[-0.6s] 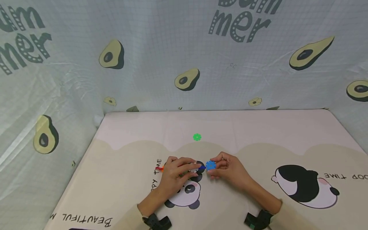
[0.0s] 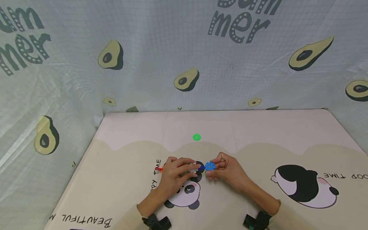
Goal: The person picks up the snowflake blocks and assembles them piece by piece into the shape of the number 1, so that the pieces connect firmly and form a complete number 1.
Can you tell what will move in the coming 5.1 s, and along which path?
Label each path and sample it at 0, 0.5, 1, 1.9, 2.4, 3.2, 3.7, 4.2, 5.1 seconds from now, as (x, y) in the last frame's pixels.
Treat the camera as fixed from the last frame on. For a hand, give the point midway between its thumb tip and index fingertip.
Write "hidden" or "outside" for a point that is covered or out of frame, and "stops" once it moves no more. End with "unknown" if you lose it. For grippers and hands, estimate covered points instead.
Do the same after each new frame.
light blue snowflake block: (210, 167) (209, 168) (208, 168) (205, 165) (202, 167) (199, 170) stops
right hand: (207, 168) (206, 169) (206, 171) (205, 166) (204, 166) (200, 169) (200, 169) (200, 168) (202, 156)

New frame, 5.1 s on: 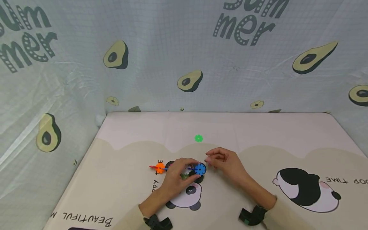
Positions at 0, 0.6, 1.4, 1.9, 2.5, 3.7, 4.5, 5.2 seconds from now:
green snowflake block: (199, 139) (199, 139) (199, 139) (198, 138) (198, 137) (204, 150) (211, 163) (209, 170)
right hand: (204, 157) (202, 140) (197, 136) (196, 137) (196, 137) (202, 148) (209, 161) (208, 170)

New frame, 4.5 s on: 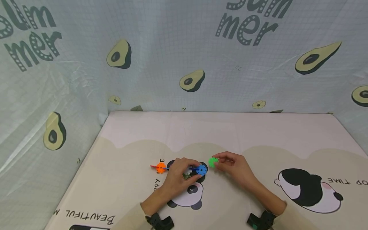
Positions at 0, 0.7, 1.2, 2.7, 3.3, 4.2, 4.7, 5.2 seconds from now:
multicolored snowflake block chain: (176, 169) (176, 169) (176, 169) (174, 168) (179, 166) (181, 165) (186, 158) (192, 153)
light blue snowflake block: (202, 170) (202, 171) (202, 171) (199, 170) (202, 167) (202, 165) (208, 153) (212, 142)
green snowflake block: (213, 162) (212, 169) (211, 171) (207, 171) (210, 167) (210, 165) (215, 153) (219, 139)
left hand: (198, 171) (199, 171) (198, 171) (194, 174) (192, 164) (168, 163) (173, 161) (180, 160)
right hand: (211, 161) (210, 170) (209, 172) (205, 173) (208, 169) (208, 167) (215, 152) (216, 139)

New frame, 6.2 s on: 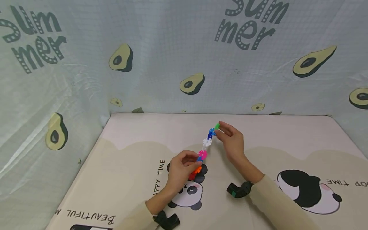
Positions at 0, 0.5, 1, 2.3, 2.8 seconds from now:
green snowflake block: (217, 127) (213, 126) (209, 127) (207, 130) (206, 130)
left hand: (198, 160) (204, 159) (208, 160) stops
right hand: (215, 126) (212, 127) (208, 127) (206, 130) (205, 130)

